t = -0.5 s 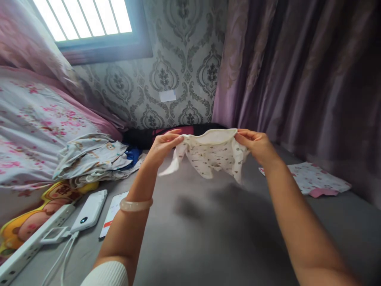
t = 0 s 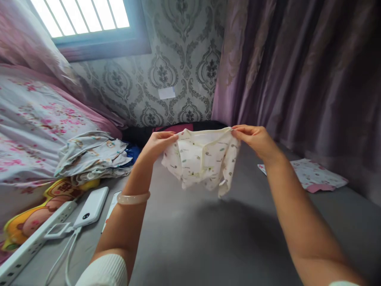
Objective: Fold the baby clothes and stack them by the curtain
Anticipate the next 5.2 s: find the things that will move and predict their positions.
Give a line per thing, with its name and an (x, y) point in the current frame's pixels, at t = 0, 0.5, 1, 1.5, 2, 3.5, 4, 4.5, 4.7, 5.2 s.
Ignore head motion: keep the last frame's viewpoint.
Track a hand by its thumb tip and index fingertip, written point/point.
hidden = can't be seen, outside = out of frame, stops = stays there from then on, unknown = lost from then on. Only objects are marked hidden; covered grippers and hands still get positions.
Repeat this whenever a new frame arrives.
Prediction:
white patterned baby shirt: (202, 157) (204, 157) (203, 150) (201, 195) (201, 202) (197, 185) stops
left hand: (178, 136)/(178, 139) (180, 134)/(180, 136) (175, 131)/(175, 132) (174, 152)/(172, 154) (179, 168)/(180, 169) (156, 171)/(151, 181) (148, 176)/(145, 175) (150, 175)/(146, 173) (163, 190)/(160, 193) (169, 202)/(168, 202)

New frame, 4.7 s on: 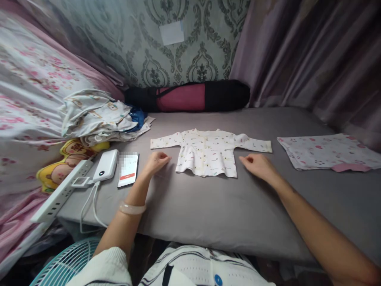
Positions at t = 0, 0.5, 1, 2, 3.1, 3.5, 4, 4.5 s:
left hand: (170, 156)/(168, 159) (176, 167)/(175, 167) (192, 160)/(195, 156) (215, 156)/(216, 150) (230, 146)/(231, 143) (232, 146)/(232, 138) stops
right hand: (242, 157)/(245, 163) (232, 171)/(239, 176) (221, 159)/(221, 151) (222, 191)/(214, 192) (263, 145)/(271, 144) (264, 145)/(265, 144) (269, 134)/(272, 135) (244, 124)/(245, 125)

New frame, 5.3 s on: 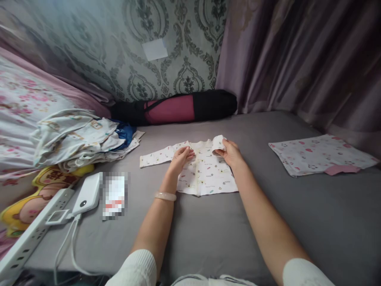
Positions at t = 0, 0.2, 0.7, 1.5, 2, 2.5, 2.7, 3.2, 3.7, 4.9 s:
left hand: (190, 147)/(191, 148) (188, 146)/(189, 146) (193, 151)/(194, 148) (194, 153)/(195, 151) (194, 154)/(196, 151) (196, 157)/(197, 152) (195, 158)/(197, 153) (178, 150)/(178, 149) (159, 151)/(162, 152) (145, 160)/(142, 160)
right hand: (222, 140)/(223, 140) (212, 143)/(215, 142) (198, 154)/(194, 151) (202, 155)/(207, 148) (208, 153)/(214, 146) (212, 152)/(219, 145) (214, 151)/(223, 145) (198, 153)/(203, 147) (196, 143)/(206, 140) (188, 141)/(184, 142)

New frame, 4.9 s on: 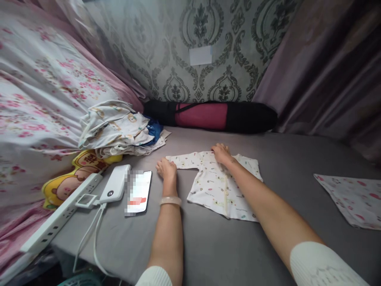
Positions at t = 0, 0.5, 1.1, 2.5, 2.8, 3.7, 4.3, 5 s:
right hand: (215, 152)/(211, 152) (218, 152)/(214, 148) (206, 165)/(208, 158) (199, 162)/(201, 155) (197, 160)/(200, 154) (235, 160)/(226, 162) (232, 165)/(229, 159) (240, 167)/(240, 160)

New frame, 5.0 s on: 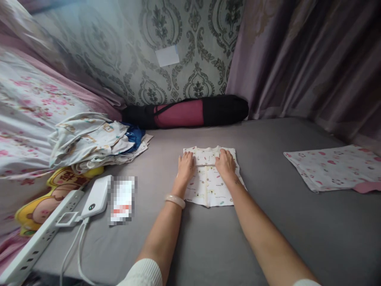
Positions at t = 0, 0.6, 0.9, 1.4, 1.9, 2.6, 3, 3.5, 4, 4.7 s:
left hand: (192, 161)/(196, 154) (204, 159)/(203, 152) (205, 155)/(198, 149) (205, 162)/(200, 151) (204, 199)/(200, 174) (218, 250)/(219, 224) (175, 187)/(171, 180) (175, 203)/(185, 186) (178, 197)/(184, 194) (185, 168)/(188, 165)
right hand: (218, 157)/(218, 151) (207, 160)/(208, 152) (208, 157)/(211, 150) (210, 158)/(213, 150) (212, 184)/(212, 169) (216, 236)/(208, 212) (250, 186)/(247, 181) (254, 206)/(237, 193) (248, 199)/(240, 197) (241, 166)/(236, 161)

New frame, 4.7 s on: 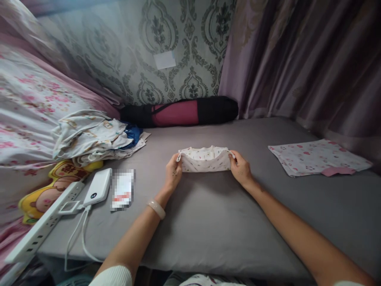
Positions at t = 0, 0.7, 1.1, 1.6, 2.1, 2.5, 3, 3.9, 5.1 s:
left hand: (181, 158)/(184, 156) (180, 154)/(183, 154) (180, 153)/(180, 154) (182, 149)/(176, 148) (199, 157)/(199, 153) (200, 156)/(195, 150) (192, 155)/(186, 150) (196, 157)/(190, 150) (198, 157)/(197, 150)
right hand: (230, 155)/(227, 152) (226, 150)/(225, 151) (228, 150)/(228, 151) (229, 147)/(230, 145) (203, 160)/(200, 153) (203, 158)/(203, 151) (209, 156)/(212, 148) (208, 157)/(212, 150) (202, 159)/(201, 151)

